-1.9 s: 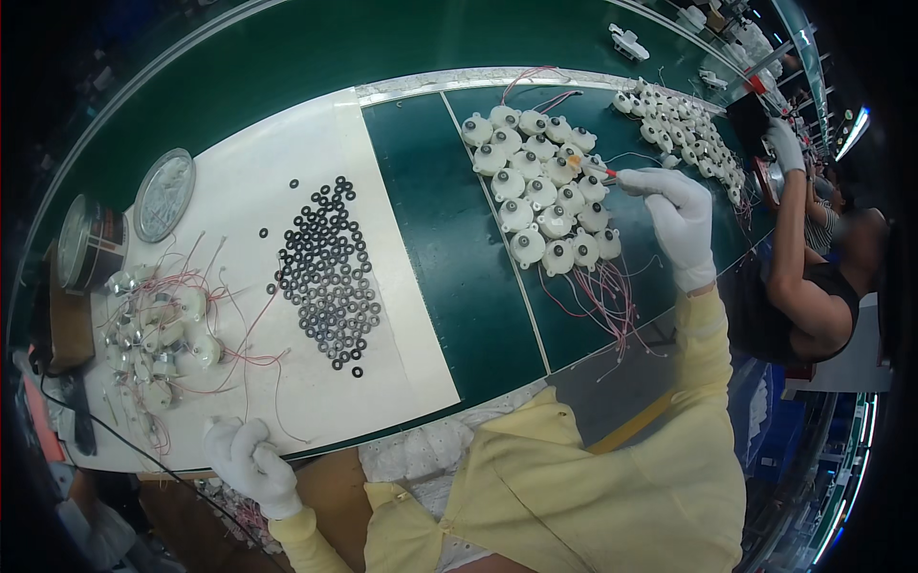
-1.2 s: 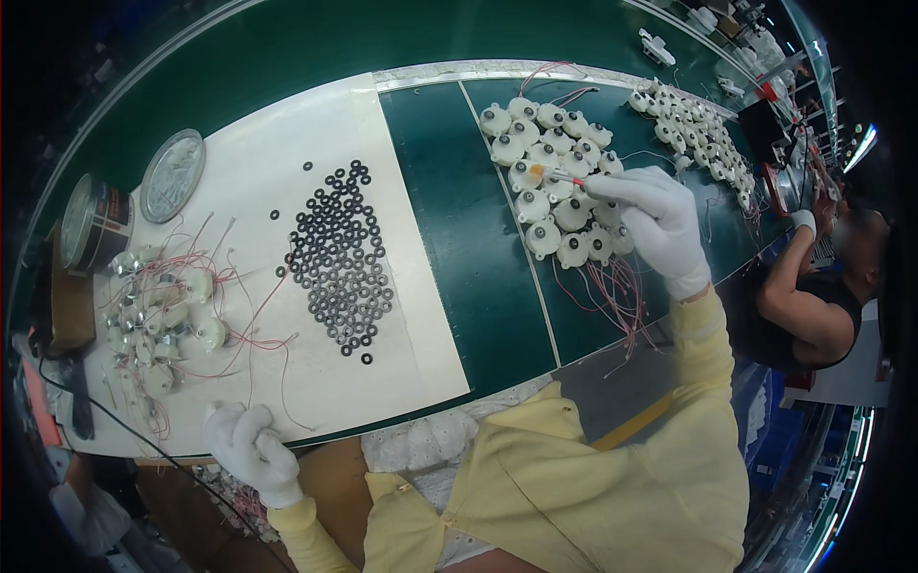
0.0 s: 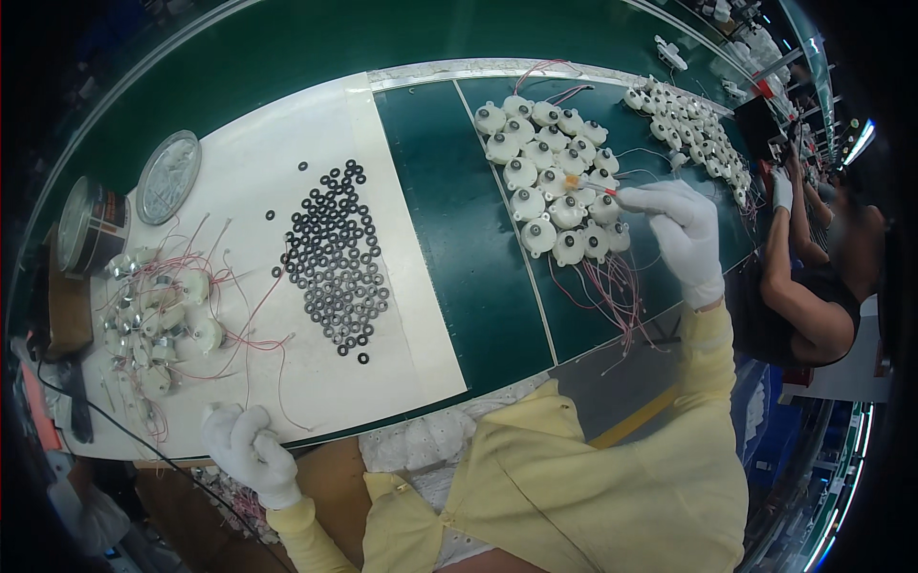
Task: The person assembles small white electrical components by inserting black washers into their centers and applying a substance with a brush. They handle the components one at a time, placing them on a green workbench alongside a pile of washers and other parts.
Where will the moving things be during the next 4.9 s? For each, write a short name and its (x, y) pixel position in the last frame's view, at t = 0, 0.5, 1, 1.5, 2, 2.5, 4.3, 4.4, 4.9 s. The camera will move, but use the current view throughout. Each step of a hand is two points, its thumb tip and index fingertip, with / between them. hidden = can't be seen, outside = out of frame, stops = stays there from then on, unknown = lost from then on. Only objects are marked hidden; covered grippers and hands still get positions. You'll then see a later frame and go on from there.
small red-handled brush: (602, 189) (643, 168) (644, 171) (607, 194) (607, 194) (639, 184) (638, 189) (647, 201) (639, 218)
right hand: (656, 218)/(626, 195) (681, 200)/(660, 172) (685, 198)/(660, 176) (657, 223)/(629, 202) (659, 224)/(632, 202) (678, 219)/(655, 185) (678, 221)/(653, 195) (686, 237)/(663, 209) (679, 255)/(659, 226)

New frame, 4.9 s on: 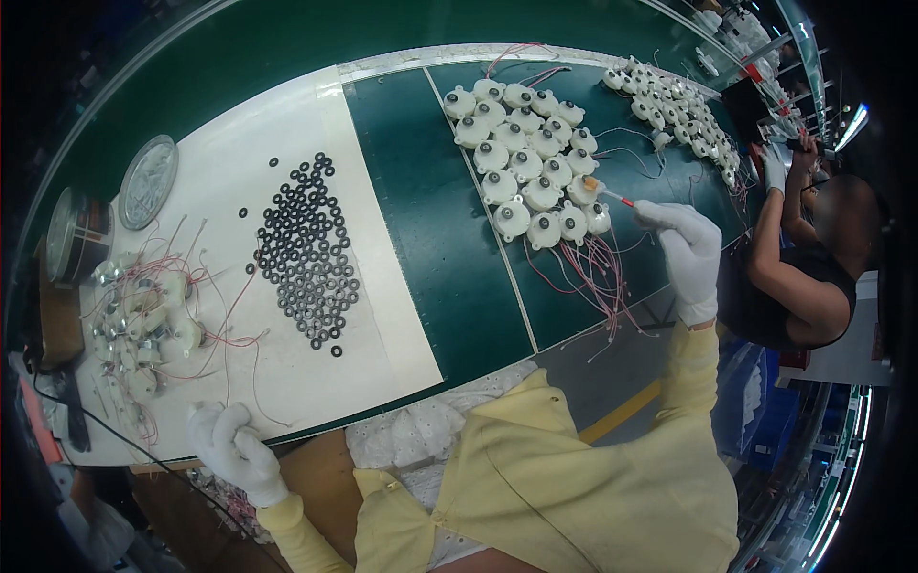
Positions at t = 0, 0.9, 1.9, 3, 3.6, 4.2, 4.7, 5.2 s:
small red-handled brush: (621, 199) (583, 196) (581, 187) (596, 194) (526, 177) (533, 179) (530, 185) (552, 219)
right hand: (664, 235)/(641, 206) (634, 236)/(608, 203) (640, 220)/(602, 190) (654, 227)/(617, 199) (596, 204)/(551, 187) (605, 209)/(560, 189) (603, 214)/(557, 196) (628, 249)/(581, 214)

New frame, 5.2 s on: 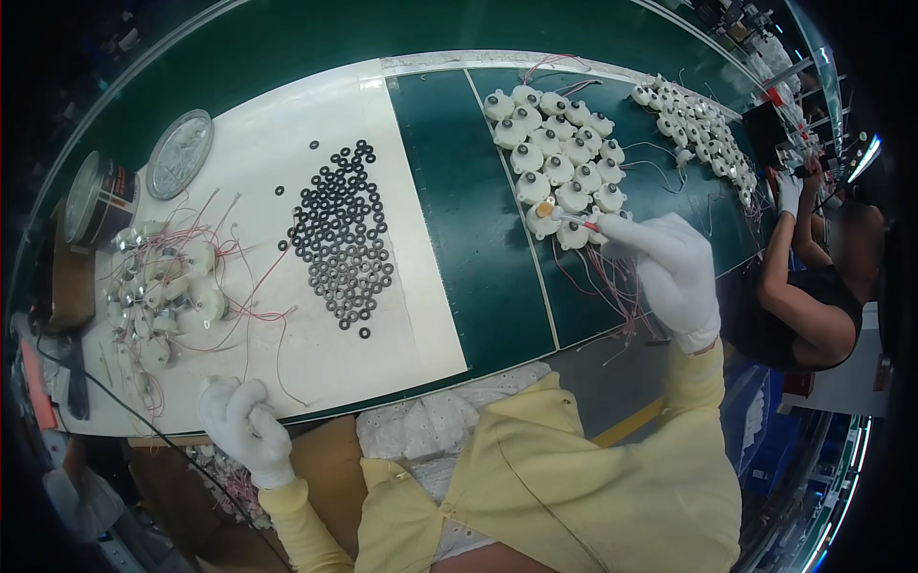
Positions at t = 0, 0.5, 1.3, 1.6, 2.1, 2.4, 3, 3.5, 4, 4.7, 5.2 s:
small red-handled brush: (581, 222) (590, 223) (603, 242) (610, 235) (621, 244) (636, 245) (661, 239) (644, 234) (648, 239) (640, 229) (635, 225)
right hand: (649, 255)/(608, 218) (652, 258)/(612, 225) (654, 276)/(626, 244) (659, 275)/(634, 242) (668, 281)/(646, 248) (677, 282)/(657, 251) (696, 284)/(678, 245) (683, 272)/(659, 242) (688, 276)/(665, 245) (671, 274)/(656, 235) (667, 274)/(651, 238)

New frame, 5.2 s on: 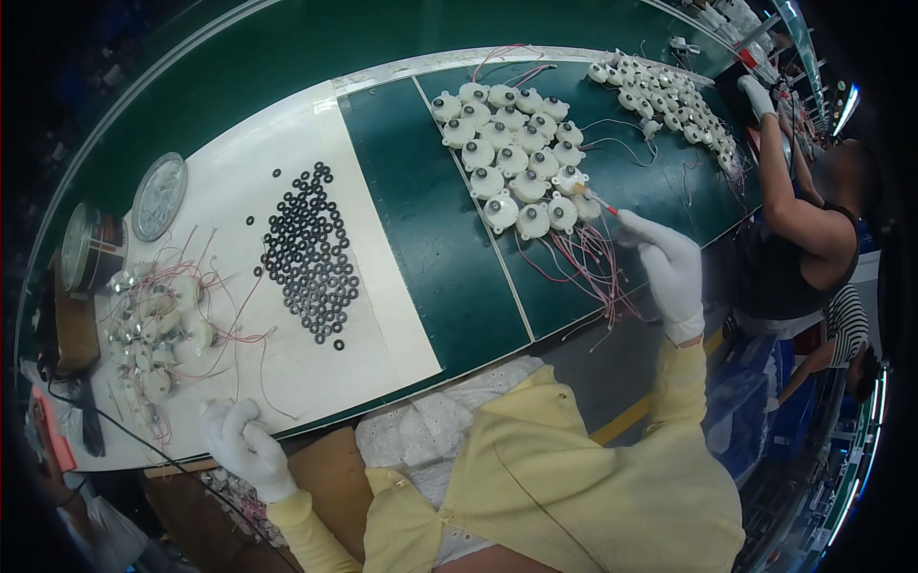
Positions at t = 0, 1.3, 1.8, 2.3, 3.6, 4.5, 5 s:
small red-handled brush: (605, 205) (619, 204) (621, 200) (609, 213) (173, 197) stops
left hand: (249, 424)/(249, 410) (248, 422)/(249, 409) (248, 422)/(249, 407) (247, 423)/(247, 408) (265, 390)/(260, 391) (192, 374)/(122, 270) (408, 188)/(399, 95)
right hand: (646, 251)/(623, 216) (671, 221)/(643, 204) (675, 219)/(647, 201) (666, 234)/(639, 217) (186, 180)/(155, 182) (448, 342)/(427, 274) (440, 322)/(425, 260)

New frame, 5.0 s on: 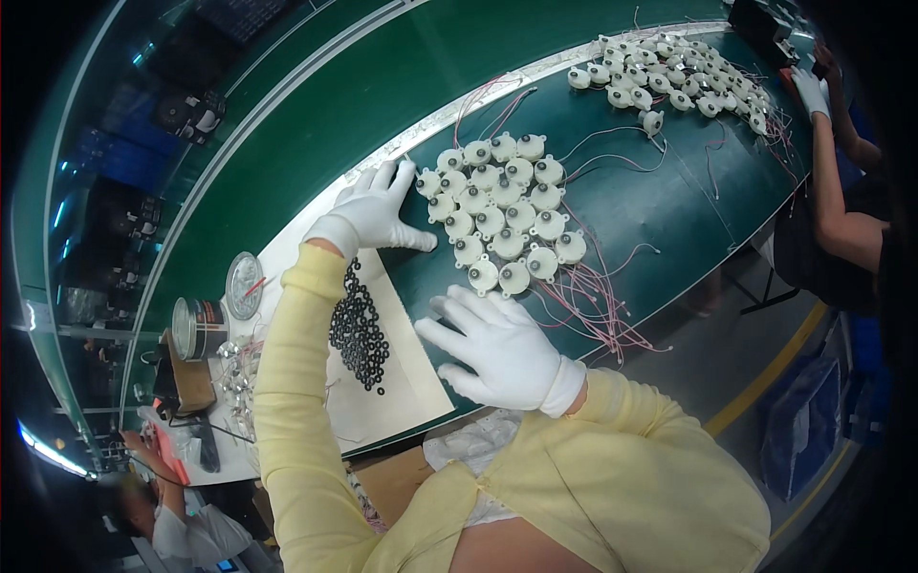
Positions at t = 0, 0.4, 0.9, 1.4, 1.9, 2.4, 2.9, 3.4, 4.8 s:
bunch of white components with black washers: (499, 211) (518, 201) (645, 124) (644, 120) (644, 120) (644, 120) (644, 120) (644, 120) hidden
white motor component with wires: (275, 356) (275, 356) (275, 356) (275, 356) (275, 356) (275, 356) (291, 344) (183, 364) (464, 300)
white motor component with wires: (316, 435) (316, 435) (316, 435) (316, 435) (316, 435) (303, 416) (292, 398) (298, 407) hidden
left hand: (432, 249)/(408, 163) (461, 230)/(440, 145) (604, 169)/(555, 98) (549, 200)/(520, 154) (409, 448)/(381, 385) (330, 427)/(310, 411) (298, 394)/(260, 379) (250, 380)/(225, 374) (307, 384)/(298, 383)
right hand: (453, 368)/(429, 323) (467, 350)/(449, 301) (656, 220)/(643, 202) (655, 247)/(641, 214) (666, 190)/(655, 158) (301, 341)/(286, 329) (300, 345)/(280, 341) (190, 368)/(174, 335) (482, 305)/(452, 275)

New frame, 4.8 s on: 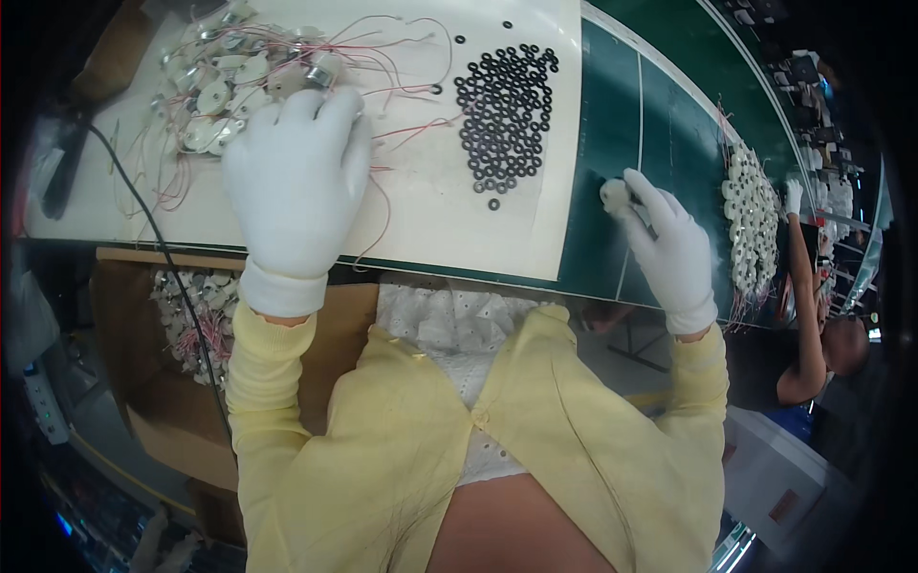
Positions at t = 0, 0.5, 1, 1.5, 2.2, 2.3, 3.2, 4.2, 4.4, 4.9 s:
white motor component with wires: (617, 196) (629, 177) (584, 190) (601, 157) (569, 161) (567, 159) (538, 173) (632, 120) stops
white motor component with wires: (330, 74) (329, 148) (346, 165) (349, 171) (348, 173) (350, 172) (349, 173) (351, 185) (443, 196) (649, 245)
left hand: (357, 122)/(348, 108) (342, 160)/(324, 115) (358, 185)/(371, 135) (358, 178)/(351, 125) (358, 181)/(354, 127) (358, 180)/(355, 127) (358, 181)/(354, 129) (353, 194)/(352, 141) (439, 251)/(425, 203) (250, 158)/(225, 132)
right hand: (623, 213)/(627, 172) (620, 182)/(623, 155) (591, 213)/(587, 166) (621, 174)/(608, 146) (587, 175)/(573, 144) (586, 173)/(573, 141) (552, 201)/(556, 170) (623, 165)/(645, 121) (509, 278)/(476, 180) (671, 213)/(622, 209)

